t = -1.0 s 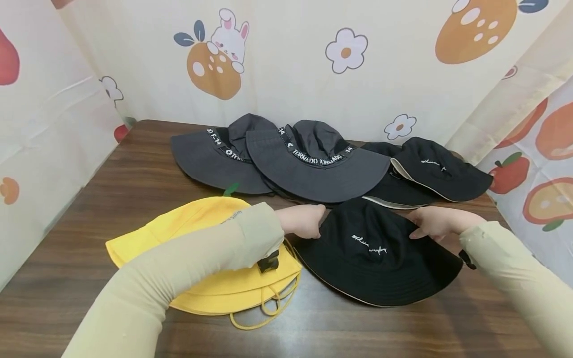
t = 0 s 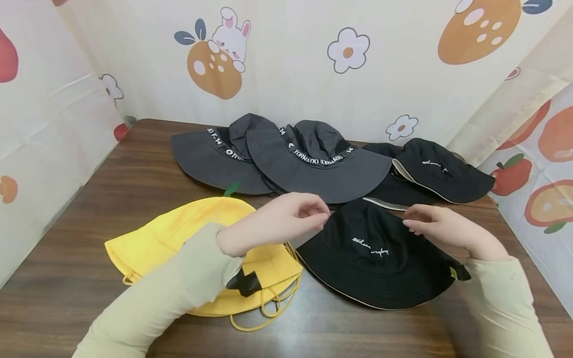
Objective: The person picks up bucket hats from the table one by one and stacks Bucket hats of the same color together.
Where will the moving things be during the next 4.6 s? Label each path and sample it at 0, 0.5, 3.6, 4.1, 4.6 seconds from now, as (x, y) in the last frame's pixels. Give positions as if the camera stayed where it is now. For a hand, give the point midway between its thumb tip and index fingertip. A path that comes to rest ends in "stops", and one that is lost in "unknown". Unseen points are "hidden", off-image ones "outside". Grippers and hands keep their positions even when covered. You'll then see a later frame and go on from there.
black bucket hat with white script: (440, 170) (440, 170) hidden hidden (392, 175)
left hand: (328, 220) (302, 219) (299, 221) (313, 216) (347, 203)

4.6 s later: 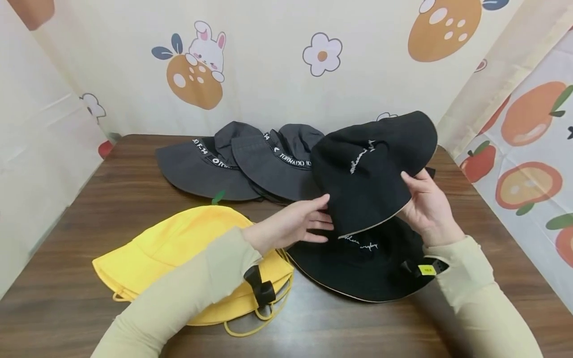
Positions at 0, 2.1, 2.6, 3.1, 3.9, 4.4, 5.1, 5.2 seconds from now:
black bucket hat with white script: (371, 171) (349, 242) (350, 233) (366, 239) (368, 247) stops
left hand: (330, 201) (319, 226) (314, 226) (328, 228) (329, 234) (322, 226) stops

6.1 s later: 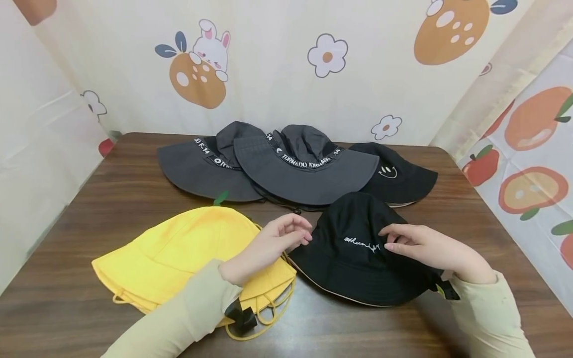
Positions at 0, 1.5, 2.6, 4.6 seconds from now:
black smiley-face bucket hat: (397, 174) (397, 174) (398, 174) (401, 159)
left hand: (309, 233) (303, 230) (304, 233) (313, 204)

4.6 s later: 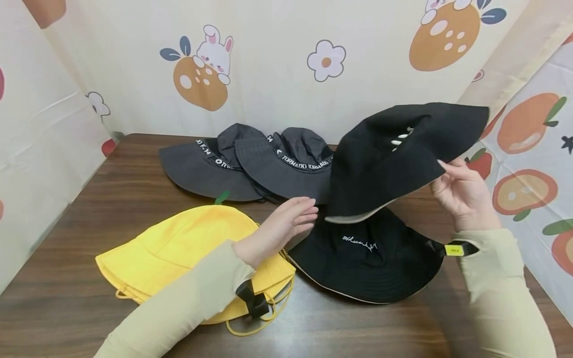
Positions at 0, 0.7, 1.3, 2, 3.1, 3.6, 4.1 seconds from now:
black smiley-face bucket hat: (397, 157) (364, 189) (340, 202) (352, 227) (382, 241) (377, 246) (377, 245)
left hand: (313, 203) (325, 214) (323, 214) (322, 233) (333, 233) (320, 237) (317, 243)
right hand: (445, 148) (411, 182) (406, 196) (368, 197) (428, 226) (419, 237) (419, 230)

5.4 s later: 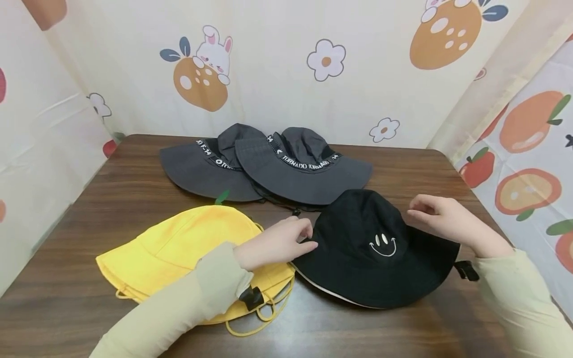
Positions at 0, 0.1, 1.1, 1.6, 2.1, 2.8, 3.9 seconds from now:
gray bucket hat with lettered band: (302, 165) (302, 165) (302, 165) (302, 165) (302, 165) (302, 164) (310, 149)
left hand: (312, 245) (312, 244) (297, 230) (299, 234) stops
right hand: (412, 216) (416, 218) (378, 231) (392, 213) (378, 157) (368, 171) (367, 139)

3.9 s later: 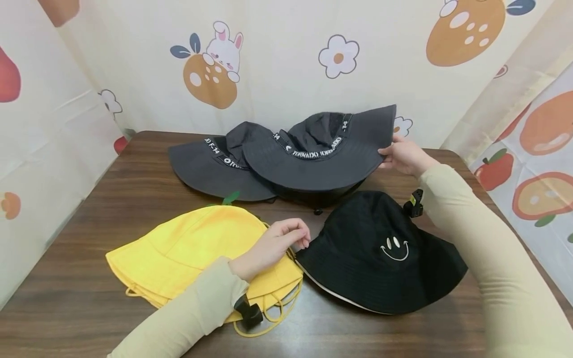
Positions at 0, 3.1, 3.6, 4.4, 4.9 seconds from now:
gray bucket hat with lettered band: (320, 149) (395, 147) (390, 165) (386, 164) (385, 165)
left hand: (308, 237) (331, 162) (329, 169) (333, 160) (324, 146)
right hand: (379, 139) (450, 170) unknown

